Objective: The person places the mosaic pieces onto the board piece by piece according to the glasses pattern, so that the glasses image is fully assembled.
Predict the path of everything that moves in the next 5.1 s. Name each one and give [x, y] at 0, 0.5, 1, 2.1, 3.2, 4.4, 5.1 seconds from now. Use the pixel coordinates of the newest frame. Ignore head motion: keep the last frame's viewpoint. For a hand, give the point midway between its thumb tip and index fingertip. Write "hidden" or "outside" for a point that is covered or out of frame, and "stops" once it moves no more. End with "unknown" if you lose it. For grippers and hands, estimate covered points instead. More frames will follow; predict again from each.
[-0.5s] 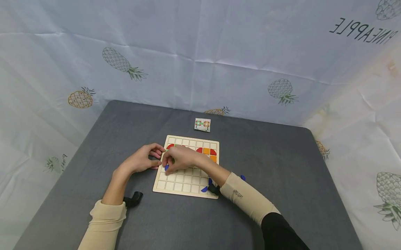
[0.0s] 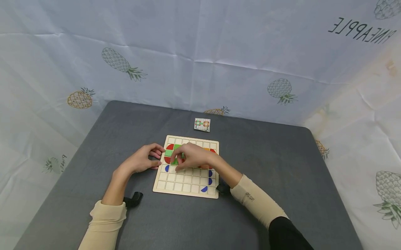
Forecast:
blue semicircle mosaic piece: hidden [225, 182] [225, 182] [225, 183] [172, 173] [165, 177] [165, 177]
right hand: [173, 169] [212, 168] [229, 182] [226, 185] [172, 174] [168, 174] [220, 171]

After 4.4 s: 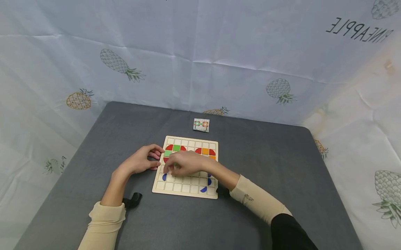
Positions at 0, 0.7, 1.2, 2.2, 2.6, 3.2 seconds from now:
blue semicircle mosaic piece: [242, 178] [242, 178] [242, 177] [242, 180] [234, 179] [194, 183]
right hand: [167, 175] [219, 172] [241, 179] [243, 184] [234, 183] [197, 186]

